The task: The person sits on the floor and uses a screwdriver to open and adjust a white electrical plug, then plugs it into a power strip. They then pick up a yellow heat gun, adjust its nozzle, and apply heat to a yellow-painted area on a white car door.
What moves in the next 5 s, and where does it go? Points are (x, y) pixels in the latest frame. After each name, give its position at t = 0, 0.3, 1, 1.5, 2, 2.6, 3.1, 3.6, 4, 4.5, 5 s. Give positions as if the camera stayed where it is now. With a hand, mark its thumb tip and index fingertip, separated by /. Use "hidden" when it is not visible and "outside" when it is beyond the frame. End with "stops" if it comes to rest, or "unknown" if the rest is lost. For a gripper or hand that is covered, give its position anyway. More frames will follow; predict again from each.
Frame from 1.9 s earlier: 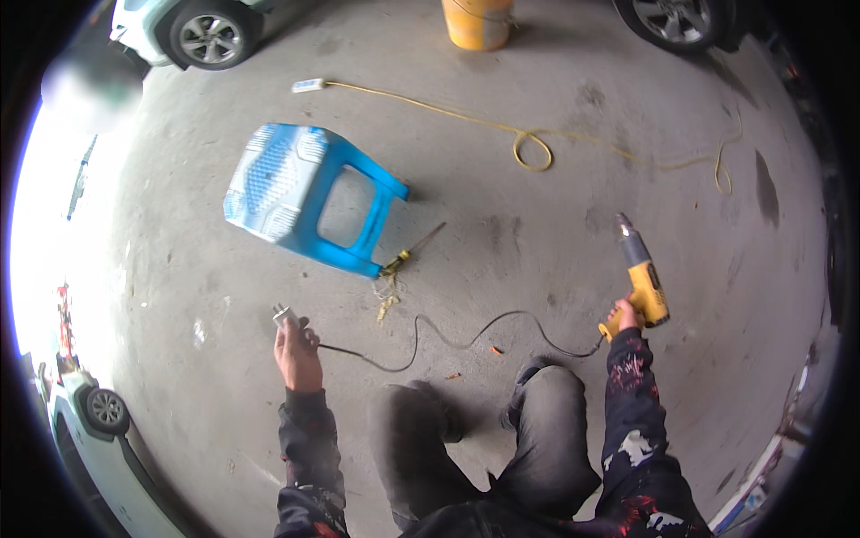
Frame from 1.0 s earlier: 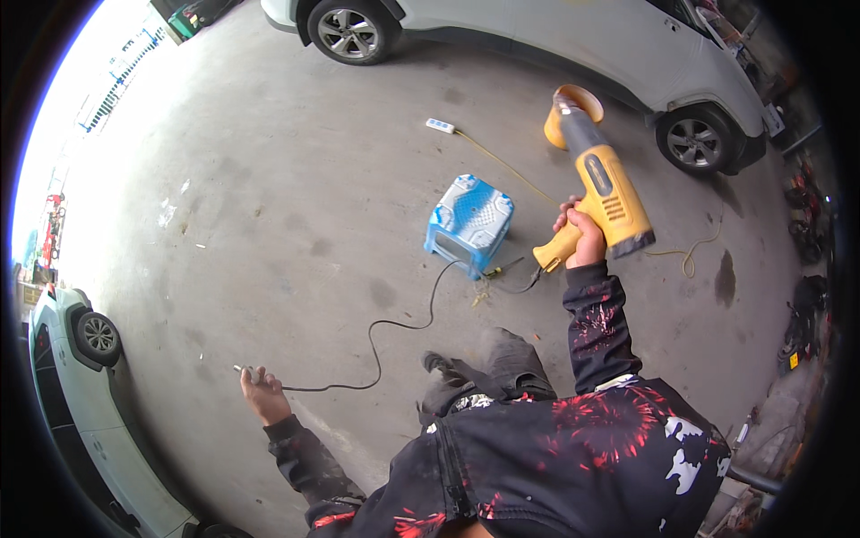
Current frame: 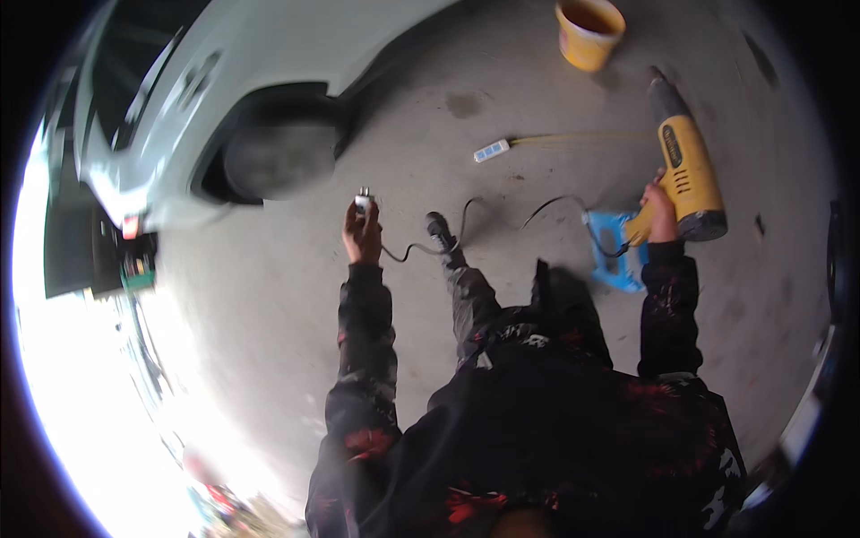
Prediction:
yellow heat gun: (685, 168) (615, 239) (547, 233) (551, 234) (550, 228) (554, 235) stops
white electrical plug: (364, 203) (389, 142) (477, 149) (483, 149) hidden hidden hidden hidden hidden hidden hidden
grey heat gun nozzle cover: (666, 102) (618, 192) (557, 201) (560, 202) (560, 197) (564, 202) (569, 207) stops
left hand: (374, 205)/(368, 201) (397, 146)/(391, 134) (474, 152)/(478, 147) (478, 151)/(481, 147) stops
right hand: (646, 190)/(650, 177) (574, 244)/(574, 249) (526, 236)/(535, 234) (530, 235)/(542, 233) (530, 229)/(544, 227) (532, 235)/(542, 232) (533, 235)/(545, 230) (535, 236)/(542, 233) (532, 233)/(541, 229) (532, 241)/(541, 232) (531, 243)/(537, 234)

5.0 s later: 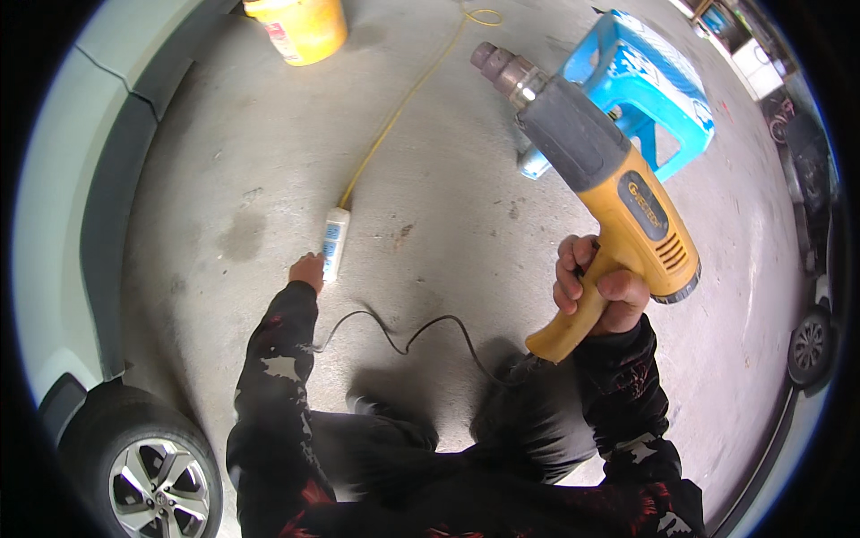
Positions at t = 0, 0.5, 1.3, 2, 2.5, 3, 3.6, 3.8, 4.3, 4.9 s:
yellow heat gun: (634, 215) (149, 279) (191, 452) (201, 441) (195, 442) (201, 433) (186, 423) (186, 425) (205, 395) (201, 380)
grey heat gun nozzle cover: (572, 132) (113, 301) (166, 461) (172, 449) (160, 468) (166, 468) (161, 478) (161, 483) (157, 526) (158, 523)
left hand: (319, 274)/(318, 261) (131, 331)/(136, 220) (176, 443)/(138, 454) (186, 434)/(146, 443) (184, 463)/(137, 448) (168, 456)/(147, 443) (155, 482)/(146, 452) (150, 491)/(143, 459) outside/(139, 513) outside/(144, 519)
right hand: (609, 282)/(584, 252) (209, 364)/(214, 366) (205, 452)/(224, 442) (205, 436)/(236, 438) (228, 426)/(267, 433) (233, 427)/(270, 435) (236, 444)/(246, 430) (237, 446)/(244, 430) (241, 446)/(256, 434) (238, 434)/(244, 413)

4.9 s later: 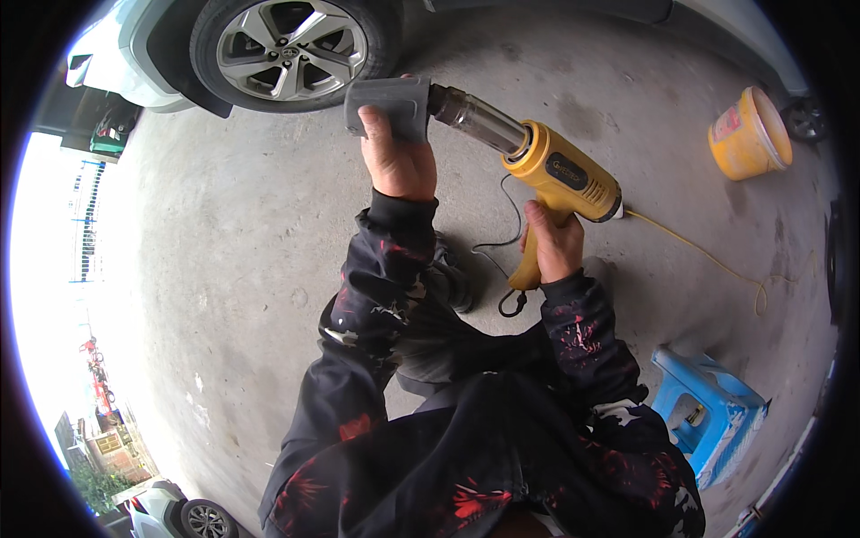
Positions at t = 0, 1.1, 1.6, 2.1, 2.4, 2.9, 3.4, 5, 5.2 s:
yellow heat gun: (562, 172) (544, 184) (548, 197) (542, 175) (538, 195) (552, 213) (555, 203) (494, 214) (502, 211)
grey heat gun nozzle cover: (388, 108) (459, 131) (469, 133) (467, 115) (472, 126) (492, 134) (504, 136) (483, 116) (508, 132)
left hand: (352, 117)/(367, 81) (443, 121)/(482, 109) (466, 129)/(498, 120) (454, 109)/(488, 93) (459, 112)/(487, 100) (493, 133)/(511, 108) (531, 157)/(525, 112) (482, 104)/(504, 105) (499, 107)/(525, 120)
right hand: (527, 207)/(533, 204) (519, 230)/(523, 224) (510, 235)/(513, 242) (522, 218)/(513, 229) (524, 234)/(502, 232) (521, 249)/(508, 251) (527, 250)/(512, 240) (513, 269)/(530, 228) (492, 274)/(519, 226)

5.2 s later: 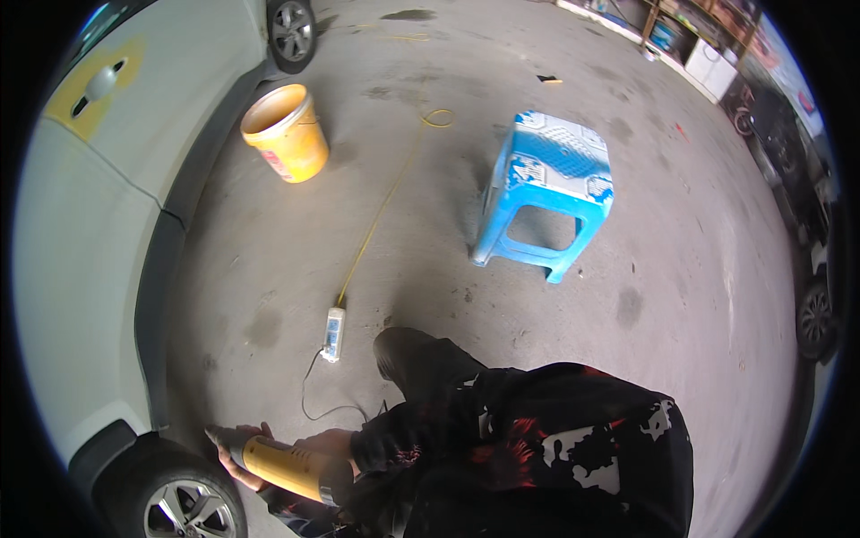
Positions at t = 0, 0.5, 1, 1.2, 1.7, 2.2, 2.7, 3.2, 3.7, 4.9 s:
yellow heat gun: (285, 467) (283, 452) (281, 452) (280, 440) (286, 386) (317, 398) (337, 423) (335, 420) (313, 422) (275, 425)
grey heat gun nozzle cover: (235, 444) (237, 443) (227, 450) (226, 444) (212, 481) (234, 531) outside outside outside (237, 473)
left hand: (217, 448)/(230, 427) (218, 442)/(238, 428) (209, 452)/(226, 430) (202, 457)/(218, 430) (195, 499)/(195, 480) outside/(217, 534) outside outside outside (223, 481)/(227, 466)
right hand: (324, 488)/(298, 456) (309, 464)/(293, 458) (297, 469)/(288, 462) (301, 463)/(294, 457) (318, 415)/(308, 416) (342, 414)/(345, 410) (355, 429)/(352, 423) (354, 429)/(351, 423) (334, 436)/(334, 434) (304, 444)/(303, 447)

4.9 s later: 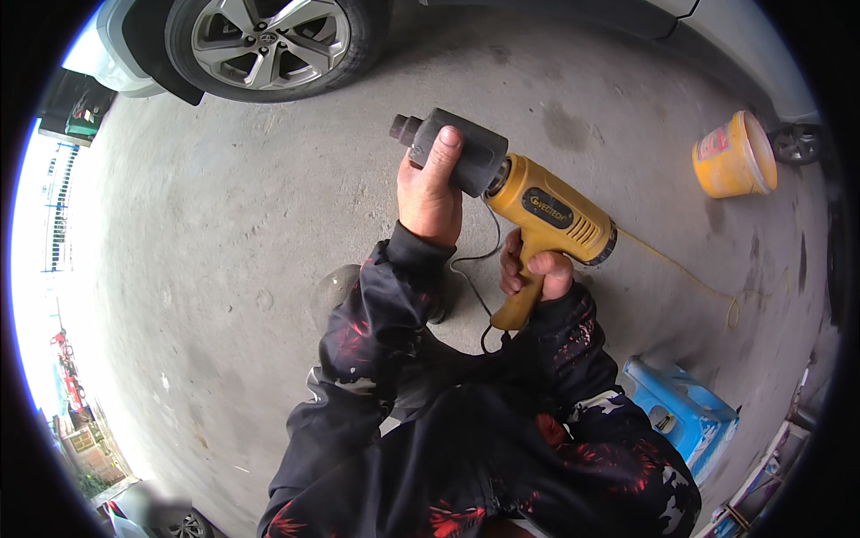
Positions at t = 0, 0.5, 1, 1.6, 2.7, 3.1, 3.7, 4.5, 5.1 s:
yellow heat gun: (548, 211) (522, 221) (490, 230) (466, 258) (392, 262) (397, 262) (400, 274) (429, 292) (427, 274)
grey heat gun nozzle cover: (460, 152) (442, 154) (434, 138) (451, 146) (354, 181) (347, 185) (346, 194) (381, 215) (370, 190)
left hand: (441, 129)/(459, 129) (425, 135)/(466, 134) (413, 130)/(474, 131) (434, 121)/(466, 133) (352, 168)/(374, 175) (343, 172)/(370, 175) (355, 193)/(372, 186) (369, 222)/(397, 182) (385, 200)/(405, 189)
right hand: (536, 264)/(514, 248) (495, 273)/(483, 250) (463, 276)/(465, 250) (462, 268)/(482, 236) (446, 243)/(427, 228) (444, 244)/(426, 226) (447, 248)/(433, 237) (441, 275)/(442, 256) (470, 248)/(454, 231)

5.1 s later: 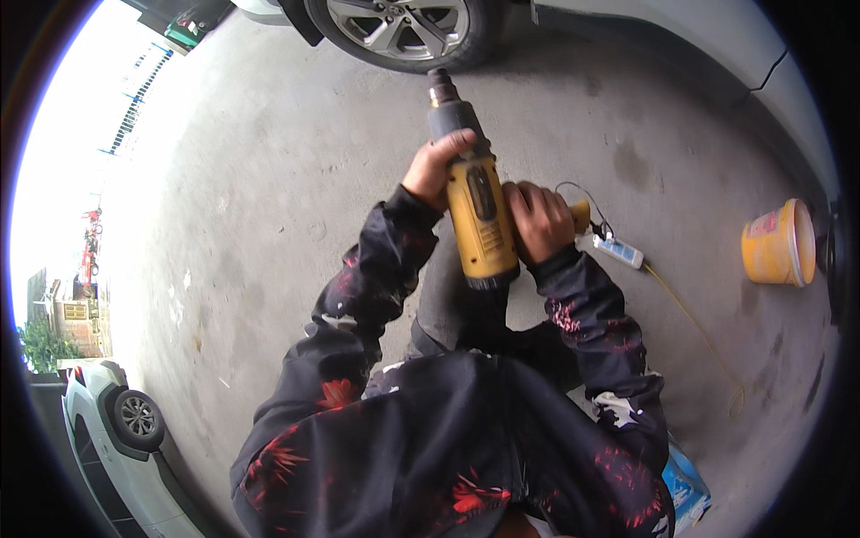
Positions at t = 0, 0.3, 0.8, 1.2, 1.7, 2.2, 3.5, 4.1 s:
yellow heat gun: (480, 211) (501, 235) (531, 256) (576, 207) (530, 222) (536, 229) (619, 242) (630, 245)
grey heat gun nozzle cover: (458, 130) (491, 159) (527, 166) (540, 147) (503, 202) (508, 210) (625, 231) (635, 234)
left hand: (468, 137)/(483, 143) (518, 185)/(517, 157) (550, 175)/(553, 164) (537, 188)/(527, 181) (537, 267)/(536, 251) (541, 274)/(542, 261) (545, 245)/(544, 238) (546, 246)/(546, 239)
right hand: (520, 206)/(512, 186) (530, 214)/(532, 197) (526, 234)/(543, 222) (547, 235)/(549, 220) (516, 233)/(514, 233) (521, 244)/(521, 243) (618, 289)/(599, 285) (624, 297)/(609, 287)

